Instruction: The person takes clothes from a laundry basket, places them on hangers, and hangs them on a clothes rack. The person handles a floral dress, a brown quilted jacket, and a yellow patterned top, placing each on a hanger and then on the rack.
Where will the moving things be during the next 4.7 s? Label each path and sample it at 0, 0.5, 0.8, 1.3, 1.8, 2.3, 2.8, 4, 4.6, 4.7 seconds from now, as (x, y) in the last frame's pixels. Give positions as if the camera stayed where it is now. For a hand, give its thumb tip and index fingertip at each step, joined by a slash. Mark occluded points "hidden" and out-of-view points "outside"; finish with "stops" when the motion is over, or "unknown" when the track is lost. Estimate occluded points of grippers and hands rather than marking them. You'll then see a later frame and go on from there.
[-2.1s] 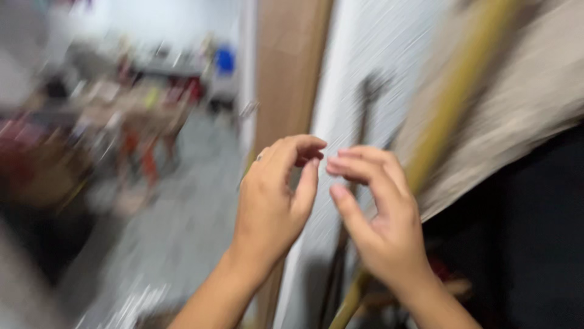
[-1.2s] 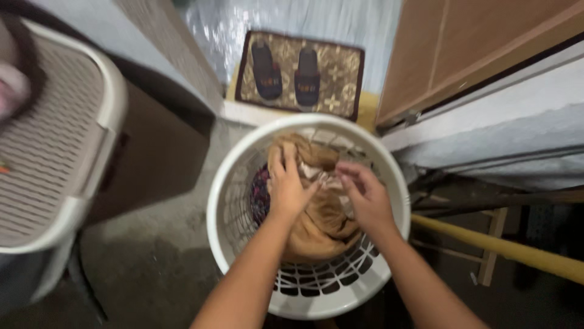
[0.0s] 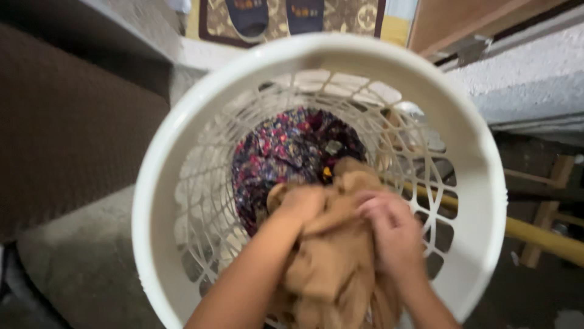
navy floral garment with orange flowers: (334, 163) (334, 163) (367, 135) (360, 201) (396, 290) hidden hidden hidden hidden hidden
tan brown trousers: (336, 251) (320, 272) (266, 284) outside stops
left hand: (332, 208)/(336, 194) (344, 188)/(340, 174) (381, 192)/(372, 150) (348, 205)/(324, 189) (361, 316)/(353, 315) unknown
right hand: (369, 206)/(364, 210) (335, 237)/(348, 217) (379, 223)/(363, 205) (410, 217)/(393, 205) (405, 246)/(392, 233) unknown

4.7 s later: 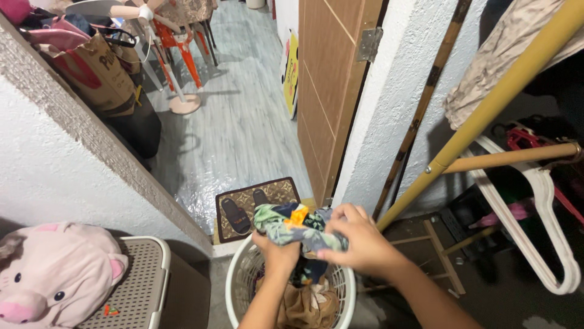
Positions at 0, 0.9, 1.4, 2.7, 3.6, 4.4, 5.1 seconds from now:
navy floral garment with orange flowers: (301, 238) (282, 261) (278, 231) (392, 250) (505, 253) (436, 274) (409, 274)
black plastic hanger: hidden hidden hidden hidden outside outside (502, 274)
left hand: (301, 235)/(272, 218) (211, 224)/(239, 202) (214, 213)/(222, 196) (338, 195)/(347, 196) (518, 218)/(519, 204) (437, 230)/(444, 222) (424, 242)/(432, 222)
right hand: (321, 250)/(327, 225) (350, 241)/(331, 236) (367, 231)/(363, 207) (504, 285)/(483, 254) outside outside outside

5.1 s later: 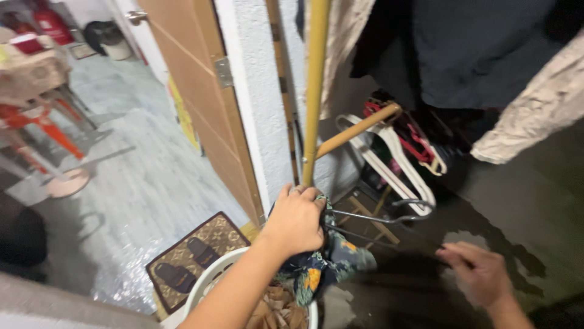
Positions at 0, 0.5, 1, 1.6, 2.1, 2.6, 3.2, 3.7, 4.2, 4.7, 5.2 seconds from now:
navy floral garment with orange flowers: (315, 260) (256, 278) (246, 227) (261, 224) (357, 147) outside outside outside outside hidden hidden
tan brown trousers: (278, 311) (278, 311) (278, 311) (278, 311) (278, 311) (278, 311) (278, 311) (278, 311) (278, 311) (278, 311) outside
black plastic hanger: (379, 224) (359, 199) (260, 181) (282, 165) (367, 57) hidden hidden hidden hidden hidden hidden
left hand: (315, 227)/(317, 208) (271, 198)/(264, 196) (187, 200)/(173, 200) (204, 175)/(190, 172) (216, 84)/(213, 79) outside outside outside outside (226, 261)/(223, 257) outside
right hand: (445, 250)/(444, 243) (317, 269)/(316, 261) (358, 177)/(346, 173) (354, 191)/(340, 172) (475, 102)/(467, 93) unknown

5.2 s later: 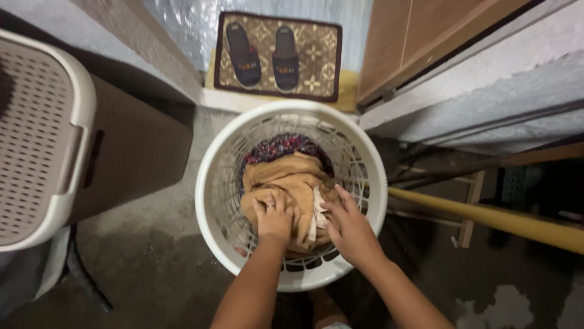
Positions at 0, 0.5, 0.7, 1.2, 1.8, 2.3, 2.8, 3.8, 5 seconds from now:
tan brown trousers: (287, 196) (291, 200) (299, 195) (364, 254) outside outside hidden hidden outside
left hand: (287, 221)/(290, 202) (279, 234)/(273, 227) (294, 227)/(293, 219) (385, 279)/(380, 248) (354, 165)/(396, 110) (473, 328)/(515, 287) outside unknown
right hand: (327, 224)/(324, 206) (339, 228)/(339, 214) (346, 229)/(345, 217) (418, 229)/(400, 205) (476, 246)/(442, 223) (538, 276)/(500, 222) outside unknown

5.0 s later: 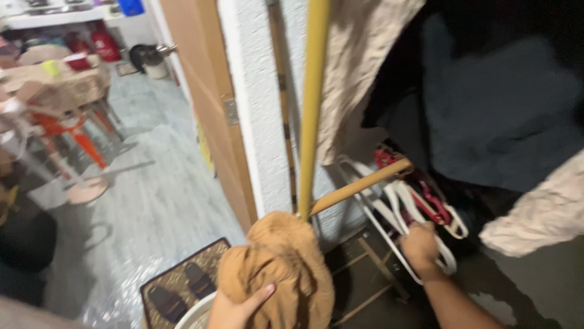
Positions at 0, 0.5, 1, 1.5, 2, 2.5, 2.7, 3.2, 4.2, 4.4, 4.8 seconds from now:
tan brown trousers: (278, 274) (256, 265) (242, 303) (214, 323) outside outside outside outside outside outside outside
white hanger with metal hook: (397, 219) (398, 231) (390, 273) (355, 283) (163, 306) outside outside outside outside outside outside
left hand: (269, 288)/(256, 260) (238, 279)/(223, 254) (217, 287)/(215, 268) (186, 303)/(190, 282) (177, 312)/(192, 289) (183, 305)/(201, 293) (150, 297)/(169, 282) outside outside (134, 304)/(136, 275) (202, 318)/(212, 304)
right hand: (404, 233)/(412, 227) (406, 244)/(407, 243) (447, 320)/(443, 316) (405, 307)/(405, 297) (243, 300)/(242, 295) outside outside (248, 300)/(248, 295) (215, 307)/(216, 303) (221, 307)/(220, 302) outside

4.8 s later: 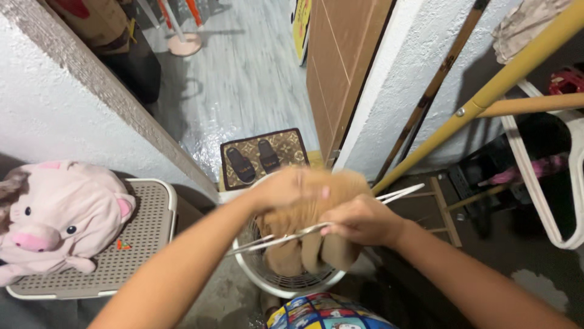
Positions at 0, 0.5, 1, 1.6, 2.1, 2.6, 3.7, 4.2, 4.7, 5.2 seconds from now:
tan brown trousers: (315, 219) (295, 140) (322, 213) (318, 197) (326, 234) (305, 211) (316, 185) (307, 131) (301, 135) (289, 145)
white hanger with metal hook: (324, 225) (318, 231) (312, 147) (325, 118) (332, 183) (334, 212) (331, 87) outside outside outside
left hand: (326, 198)/(328, 190) outside/(218, 3) (172, 126)/(185, 125) (278, 165)/(281, 163) (299, 198)/(309, 193) (257, 176)/(276, 170) (205, 115)/(203, 97) (282, 92)/(275, 90) (359, 124)/(327, 88) (384, 106)/(378, 105)
right hand: (327, 236)/(327, 230) (323, 234)/(320, 230) (330, 127)/(331, 128) (355, 108)/(355, 117) (364, 166)/(360, 172) (354, 195)/(343, 199) (376, 70)/(367, 72) outside outside outside

